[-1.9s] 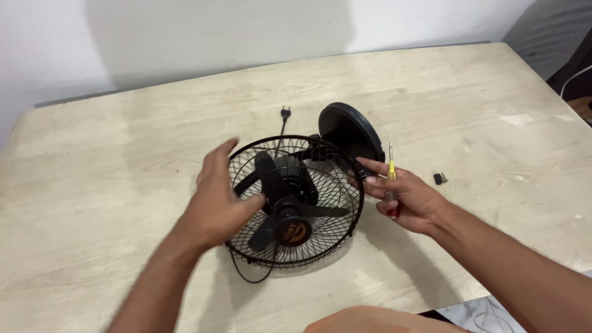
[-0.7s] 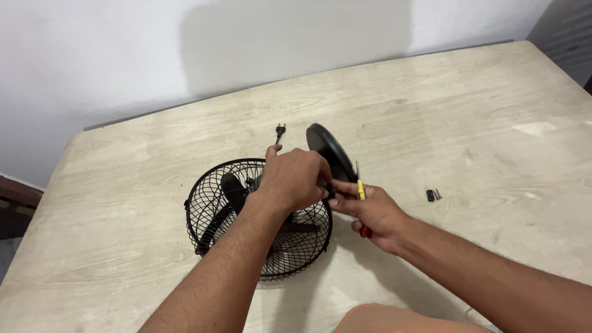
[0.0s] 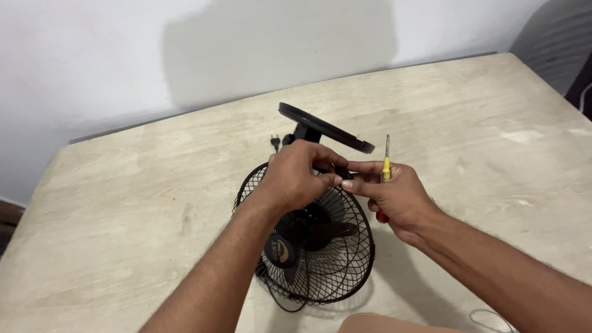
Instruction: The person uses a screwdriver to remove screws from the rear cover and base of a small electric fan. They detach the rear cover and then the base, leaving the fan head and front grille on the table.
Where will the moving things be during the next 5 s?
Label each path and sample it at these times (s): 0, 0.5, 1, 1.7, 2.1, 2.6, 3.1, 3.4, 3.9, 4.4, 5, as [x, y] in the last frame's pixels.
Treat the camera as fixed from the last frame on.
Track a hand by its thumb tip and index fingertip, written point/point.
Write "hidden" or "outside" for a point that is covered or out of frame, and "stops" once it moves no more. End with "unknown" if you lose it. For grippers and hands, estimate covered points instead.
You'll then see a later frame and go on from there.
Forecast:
small black electric fan: [307, 213] [302, 223] [298, 219] [290, 218] [287, 220] [281, 217] stops
yellow and red screwdriver: [386, 178] [393, 196] [396, 215] [391, 202] [380, 191] [371, 177] [411, 177] [462, 209] [429, 210] [410, 180] [368, 176]
small black plastic clip: [418, 204] [418, 204] [418, 204] [418, 204] [418, 204] [418, 204] [418, 204] [418, 204] [411, 210] [371, 174] [333, 180]
left hand: [339, 182]/[342, 165] [355, 223]/[332, 173] [352, 221]/[347, 191] [342, 209]/[344, 196] [330, 209]/[343, 199] [328, 196]/[330, 181] [325, 185]/[328, 173] [324, 184]/[328, 171] [326, 183]/[331, 170] [327, 183]/[332, 170] [326, 185]/[329, 174]
right hand: [347, 186]/[346, 172] [355, 199]/[354, 187] [360, 206]/[361, 199] [363, 185]/[360, 195] [349, 188]/[353, 196] [342, 174]/[349, 190] [384, 165]/[385, 172] [439, 207]/[436, 206] [414, 219]/[414, 205] [373, 188]/[375, 168] [339, 188]/[333, 172]

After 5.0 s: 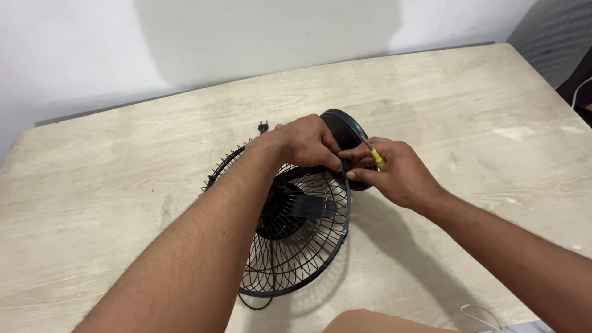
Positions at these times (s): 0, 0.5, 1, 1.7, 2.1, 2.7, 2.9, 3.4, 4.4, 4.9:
yellow and red screwdriver: [380, 164] [386, 172] [378, 187] [374, 187] [375, 186] [373, 186] [374, 187] [375, 188] [440, 201] [397, 175]
small metal screw: [420, 199] [420, 199] [420, 199] [420, 199] [420, 199] [420, 199] [420, 199] [420, 199] [407, 187] [356, 170]
right hand: [350, 175]/[343, 158] [351, 176]/[354, 164] [346, 175]/[345, 178] [343, 173]/[343, 178] [343, 175]/[342, 179] [342, 175]/[343, 179] [342, 174]/[343, 178] [344, 175]/[343, 181] [409, 192]/[409, 191] [360, 175]/[362, 174]

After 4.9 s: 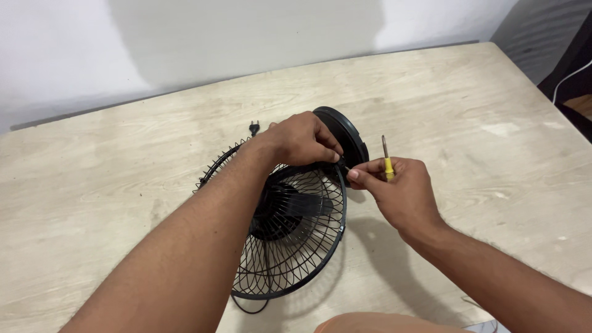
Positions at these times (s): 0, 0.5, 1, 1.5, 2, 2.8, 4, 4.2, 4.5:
yellow and red screwdriver: [389, 173] [379, 168] [370, 159] [380, 172] [367, 191] [364, 184] [370, 177] [369, 174] [364, 166]
small metal screw: [348, 169] [341, 167] [338, 164] [340, 164] [343, 164] hidden [327, 164] stops
right hand: [353, 174]/[354, 173] [346, 171]/[349, 173] [343, 166]/[350, 169] [353, 165]/[357, 186] [345, 173]/[339, 170] [336, 164]/[336, 173] [366, 182]/[366, 169] [361, 174]/[361, 165] [365, 157]/[364, 153]

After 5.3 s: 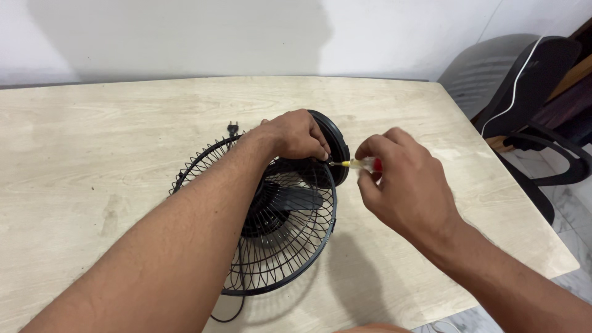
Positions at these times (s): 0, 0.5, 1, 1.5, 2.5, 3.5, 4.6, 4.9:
yellow and red screwdriver: [359, 165] [358, 163] [357, 167] [358, 170] [360, 175] [440, 196] [402, 206] [404, 186]
small metal screw: [397, 205] [397, 205] [397, 205] [397, 205] [397, 205] [397, 205] [389, 204] [380, 182]
right hand: [359, 168]/[363, 157] [352, 162]/[372, 162] [358, 177]/[367, 156] [359, 163]/[387, 187] [358, 183]/[378, 178] [446, 199]/[427, 198] [387, 208]/[388, 209] [385, 193]/[382, 189]

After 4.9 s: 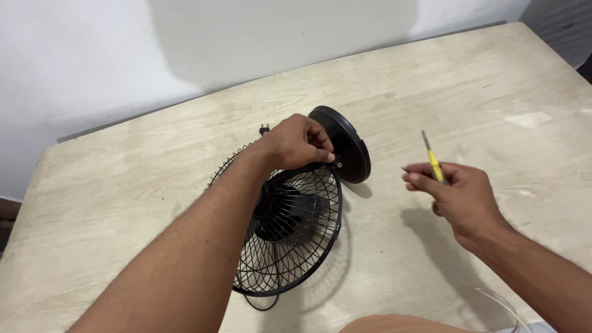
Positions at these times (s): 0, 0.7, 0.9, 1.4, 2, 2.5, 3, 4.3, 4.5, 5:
small black electric fan: [282, 203] [283, 212] [284, 215] [285, 213] [283, 214] [281, 215] [279, 214] [282, 214] [282, 211] [283, 207]
yellow and red screwdriver: [437, 169] [367, 162] [366, 164] [367, 164] [353, 152] [352, 147] [349, 146] [363, 154] [377, 157] [353, 174]
small metal screw: [404, 169] [343, 167] [343, 168] [343, 168] [338, 164] [338, 161] [335, 160] [337, 160] [338, 158] [323, 158]
right hand: [412, 181]/[411, 175] [349, 175]/[348, 169] [346, 176]/[345, 170] [347, 176]/[347, 170] [342, 168]/[346, 164] [338, 167]/[340, 162] [338, 165]/[338, 161] [347, 161]/[350, 165] [366, 169]/[380, 167] [347, 179]/[352, 165]

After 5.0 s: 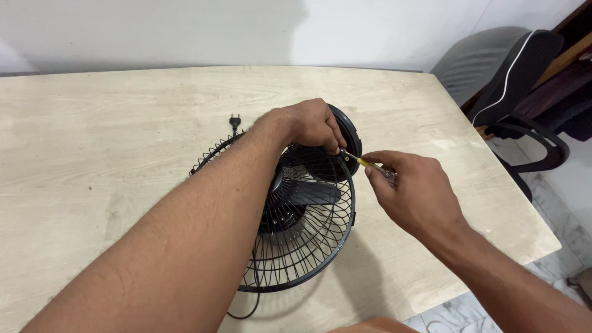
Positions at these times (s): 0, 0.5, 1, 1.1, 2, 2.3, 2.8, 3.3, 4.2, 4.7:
small black electric fan: [283, 196] [283, 194] [287, 193] [286, 193] [286, 191] [285, 194] [280, 199] [273, 203] stops
yellow and red screwdriver: [373, 167] [364, 153] [363, 149] [366, 150] [367, 146] [367, 151] [363, 155] [365, 161] [364, 157] [361, 153]
small metal screw: [347, 159] [347, 156] [348, 153] [348, 152] [343, 147] [342, 149] [340, 158] [336, 163] stops
small metal screw: [343, 151] [342, 150] [342, 146] [341, 145] [335, 140] [335, 143] [336, 150] [337, 154] stops
left hand: [334, 155]/[343, 148] [335, 152]/[342, 145] [336, 148]/[343, 141] [336, 148]/[343, 141] [331, 143]/[338, 136] [330, 145]/[337, 138] [326, 152]/[334, 145] [322, 157]/[329, 151] stops
right hand: [371, 171]/[369, 160] [369, 148]/[369, 150] [368, 149]/[372, 151] [371, 144]/[378, 143] [377, 152]/[384, 146] [374, 142]/[385, 154] [365, 159]/[375, 150] [362, 160]/[375, 153] [357, 158]/[374, 161] [353, 151]/[370, 162]

